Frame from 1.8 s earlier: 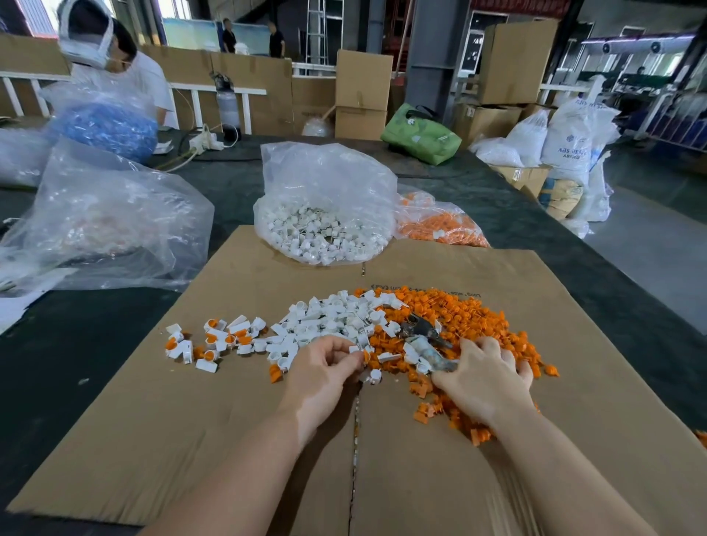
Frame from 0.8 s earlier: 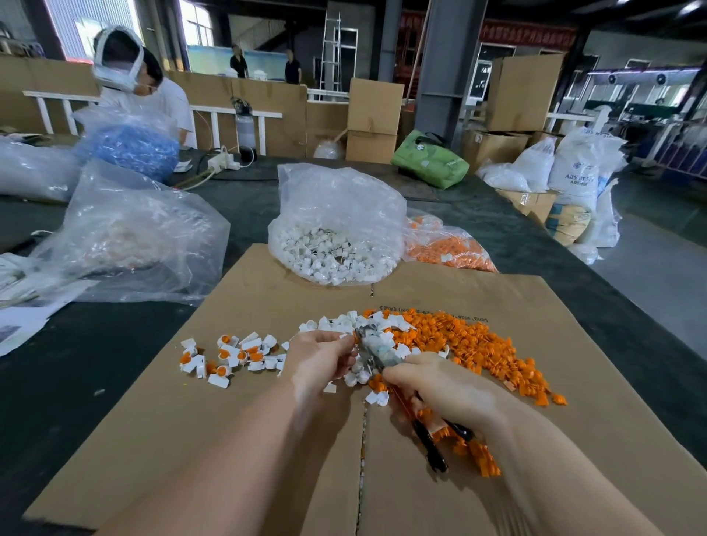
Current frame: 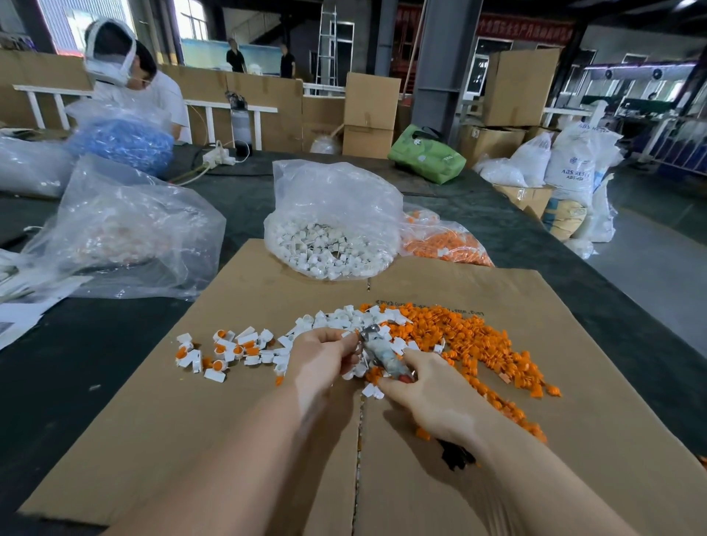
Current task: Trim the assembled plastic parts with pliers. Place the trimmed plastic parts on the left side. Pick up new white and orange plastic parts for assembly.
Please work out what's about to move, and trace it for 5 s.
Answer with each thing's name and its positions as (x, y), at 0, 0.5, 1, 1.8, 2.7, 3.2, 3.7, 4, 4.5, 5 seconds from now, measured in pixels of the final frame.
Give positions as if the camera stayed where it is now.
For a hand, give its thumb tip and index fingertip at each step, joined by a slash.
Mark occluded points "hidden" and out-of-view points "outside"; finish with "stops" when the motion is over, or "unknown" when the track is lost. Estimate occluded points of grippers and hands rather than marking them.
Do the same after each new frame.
pliers with red and black handles: (402, 370) (450, 360) (456, 365) stops
assembled white and orange plastic part: (357, 336) (360, 359) (361, 364) (363, 376) (354, 366) (270, 334) stops
small white plastic housing: hidden hidden hidden hidden hidden hidden hidden (373, 388) (369, 370) (366, 374)
left hand: (352, 339)/(352, 346) (358, 356)/(362, 347) (356, 359)/(361, 354) (370, 384)/(371, 357) (361, 372)/(366, 362) (269, 338)/(274, 331) (352, 361)/(357, 351) (392, 393)/(384, 374) (374, 370)/(378, 355) (366, 374)/(372, 362)
right hand: (375, 373)/(400, 382) (423, 361)/(459, 352) (393, 385)/(384, 360) (377, 382)/(376, 376) (381, 376)/(375, 371) (397, 385)/(389, 378) (395, 398)/(381, 379) (389, 403)/(386, 384) (386, 381)/(386, 373) (388, 385)/(384, 379)

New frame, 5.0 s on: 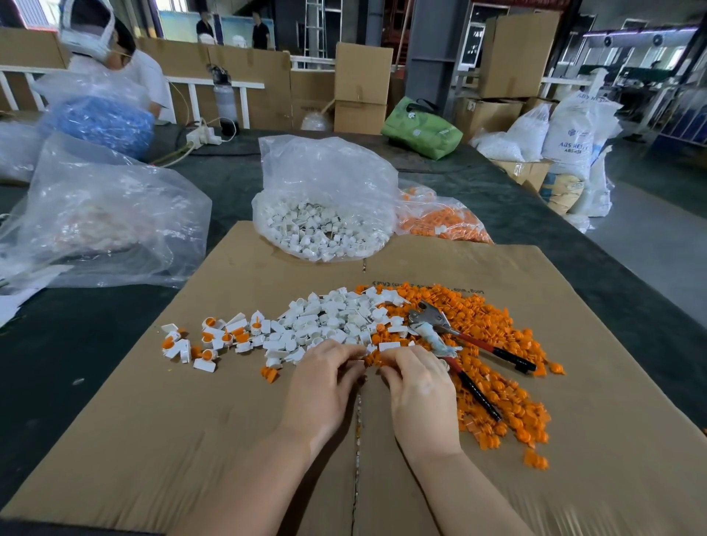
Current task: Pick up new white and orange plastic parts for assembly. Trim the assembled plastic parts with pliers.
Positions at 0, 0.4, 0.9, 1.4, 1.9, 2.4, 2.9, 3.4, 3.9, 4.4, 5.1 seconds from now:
pliers with red and black handles: (457, 345) (457, 345) (457, 345) (457, 345) (457, 345) (457, 345) (457, 345) (452, 342) (456, 334) (396, 339) (386, 345)
small white plastic housing: (363, 358) (362, 356) (361, 358) (360, 358) (366, 365) (357, 355) (354, 356) (357, 352) (352, 345) (345, 310) (342, 312)
small orange plastic insert: hidden (372, 357) (373, 358) (369, 364) (368, 363) (367, 363) (365, 363) (367, 359) (362, 351) (350, 309) (347, 311)
left hand: (364, 359)/(369, 346) (360, 352)/(360, 347) (358, 350)/(359, 355) (362, 356)/(364, 359) (370, 364)/(370, 369) (355, 353)/(367, 343) (364, 355)/(368, 351) (362, 353)/(364, 347) (358, 345)/(360, 338) (341, 309)/(344, 305) (335, 315)/(338, 310)
right hand: (386, 369)/(383, 364) (387, 358)/(380, 352) (377, 360)/(382, 368) (376, 372)/(388, 386) (377, 371)/(387, 387) (366, 373)/(365, 347) (368, 371)/(363, 353) (443, 347)/(474, 316) (451, 337)/(473, 338) (395, 344)/(401, 365) (373, 336)/(388, 372)

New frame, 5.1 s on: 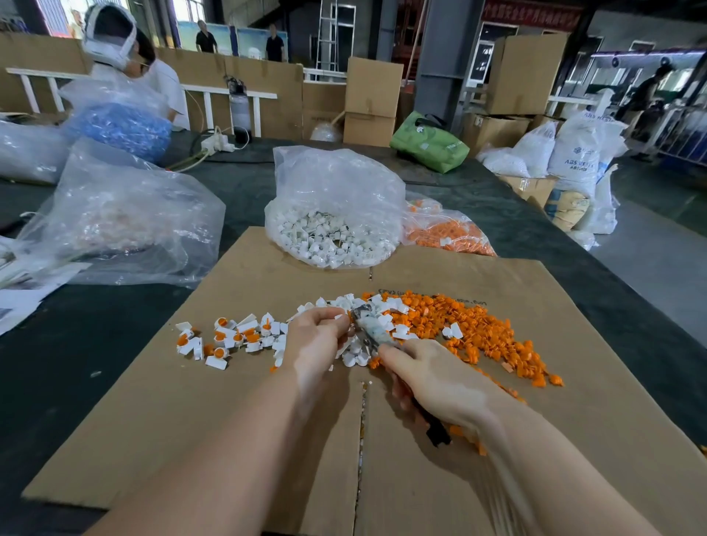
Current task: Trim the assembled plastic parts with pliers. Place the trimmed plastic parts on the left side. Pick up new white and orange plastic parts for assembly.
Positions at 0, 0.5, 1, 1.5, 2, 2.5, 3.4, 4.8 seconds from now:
pliers with red and black handles: (392, 348) (437, 352) (445, 340) (460, 354) stops
small white plastic housing: (349, 317) (343, 332) (367, 348) (368, 365) (367, 371) (264, 320) hidden hidden
small orange plastic insert: (353, 316) (353, 333) (362, 351) (371, 371) (370, 376) (269, 314) hidden hidden
small white plastic housing: hidden hidden hidden hidden hidden hidden (342, 340) (377, 356)
left hand: (342, 320)/(345, 315) (348, 331)/(349, 324) (358, 347)/(377, 337) (378, 385)/(386, 352) (382, 384)/(383, 359) (270, 317)/(277, 310) (343, 334)/(347, 319) (380, 351)/(382, 350)
right hand: (379, 340)/(392, 375) (417, 348)/(433, 351) (426, 360)/(442, 338) (379, 376)/(379, 375) (378, 377)/(380, 379) (399, 371)/(394, 366) (405, 384)/(411, 374) (395, 364)/(397, 367)

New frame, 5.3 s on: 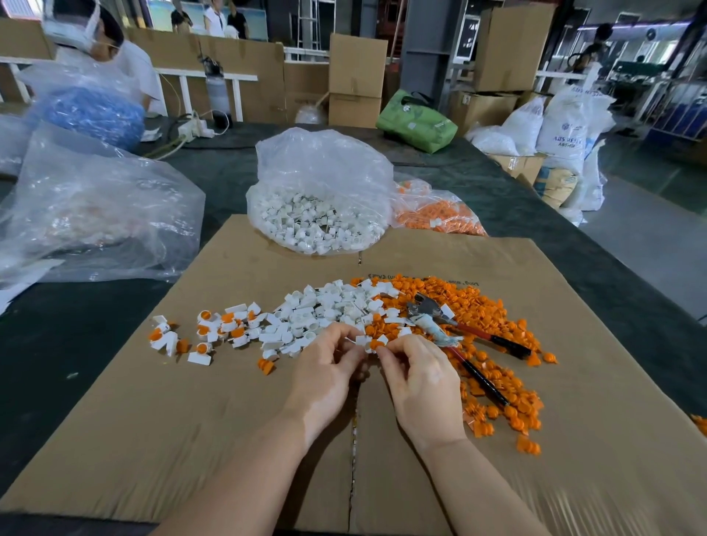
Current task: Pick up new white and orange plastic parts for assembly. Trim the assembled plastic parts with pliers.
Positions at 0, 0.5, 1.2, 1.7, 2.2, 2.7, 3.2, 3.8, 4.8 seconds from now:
pliers with red and black handles: (453, 336) (453, 336) (453, 336) (453, 336) (453, 336) (453, 330) (403, 326) (392, 330) (441, 327)
small white plastic housing: (362, 340) (370, 350) (360, 346) (358, 344) (357, 339) (356, 333) (344, 299) (339, 299) (335, 324)
small orange plastic insert: (376, 345) (374, 347) (371, 349) (372, 348) (369, 344) (366, 337) (350, 299) (345, 300) (344, 332)
left hand: (362, 341)/(366, 337) (368, 354)/(372, 352) (359, 348)/(370, 337) (366, 345)/(370, 340) (362, 339)/(365, 333) (360, 333)/(360, 326) (341, 299)/(341, 297) (335, 301)/(335, 298) (335, 323)/(344, 312)
right hand: (380, 349)/(387, 359) (383, 362)/(395, 375) (373, 355)/(370, 337) (373, 355)/(369, 340) (451, 337)/(470, 311) (446, 331)/(468, 324) (401, 327)/(411, 351) (393, 337)/(391, 361) (429, 326)/(449, 311)

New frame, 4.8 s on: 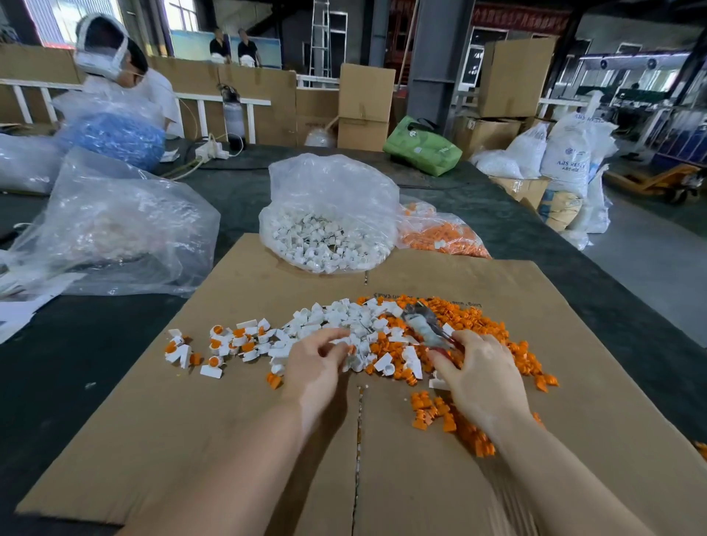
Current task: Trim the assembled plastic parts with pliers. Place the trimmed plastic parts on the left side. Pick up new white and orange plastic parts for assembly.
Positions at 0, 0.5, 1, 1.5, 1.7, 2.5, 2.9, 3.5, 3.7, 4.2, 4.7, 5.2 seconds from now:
small white plastic housing: (341, 341) (354, 352) (366, 363) (363, 369) (363, 372) (343, 354) (260, 326) hidden hidden hidden hidden hidden
small orange plastic insert: (350, 349) (358, 360) (367, 372) (365, 374) (366, 377) (350, 353) (253, 325) hidden hidden hidden hidden hidden
small white plastic housing: hidden hidden hidden hidden hidden hidden hidden hidden hidden (324, 353) (330, 351) (339, 341)
left hand: (341, 340)/(351, 329) (352, 348)/(361, 343) (361, 377)/(376, 353) (374, 379)/(375, 356) (377, 382)/(379, 360) (357, 357)/(364, 345) (253, 325)/(258, 318) (327, 343)/(324, 337) (321, 349)/(325, 349) (325, 350)/(330, 341) (320, 340)/(329, 336) (342, 337)/(348, 324)
right hand: (432, 345)/(452, 331) (435, 348)/(453, 333) (374, 376)/(378, 376) (375, 381)/(370, 369) (378, 379)/(369, 378) (390, 375)/(380, 367) (403, 375)/(391, 369) (385, 389)/(374, 360) (393, 395)/(377, 372) (387, 386)/(382, 371) (383, 374)/(386, 375) (388, 368)/(388, 360)

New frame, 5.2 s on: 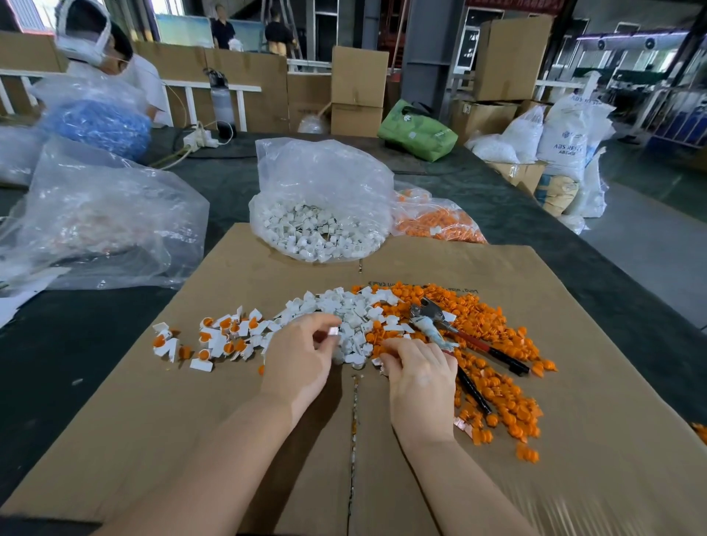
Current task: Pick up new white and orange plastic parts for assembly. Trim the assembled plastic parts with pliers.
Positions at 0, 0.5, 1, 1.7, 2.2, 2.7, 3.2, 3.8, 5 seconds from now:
pliers with red and black handles: (451, 343) (451, 343) (451, 343) (451, 343) (451, 343) (451, 343) (451, 343) (449, 341) (386, 343)
small white plastic housing: (333, 332) (357, 343) (363, 355) (352, 350) (353, 350) (353, 349) (353, 348) (350, 339) (337, 313)
small orange plastic insert: hidden (371, 349) (367, 352) (362, 355) (362, 356) (363, 355) (363, 355) (360, 344) (341, 314)
left hand: (335, 327)/(341, 313) (353, 344)/(357, 343) (367, 353)/(373, 355) (352, 355)/(360, 339) (352, 356)/(360, 342) (353, 354)/(359, 342) (357, 351)/(358, 340) (353, 341)/(354, 330) (333, 313)/(336, 311)
right hand: (383, 357)/(383, 349) (375, 356)/(380, 365) (376, 368)/(385, 381) (367, 365)/(362, 343) (367, 361)/(358, 344) (368, 361)/(360, 347) (366, 363)/(365, 342) (440, 349)/(469, 339) (377, 363)/(388, 366)

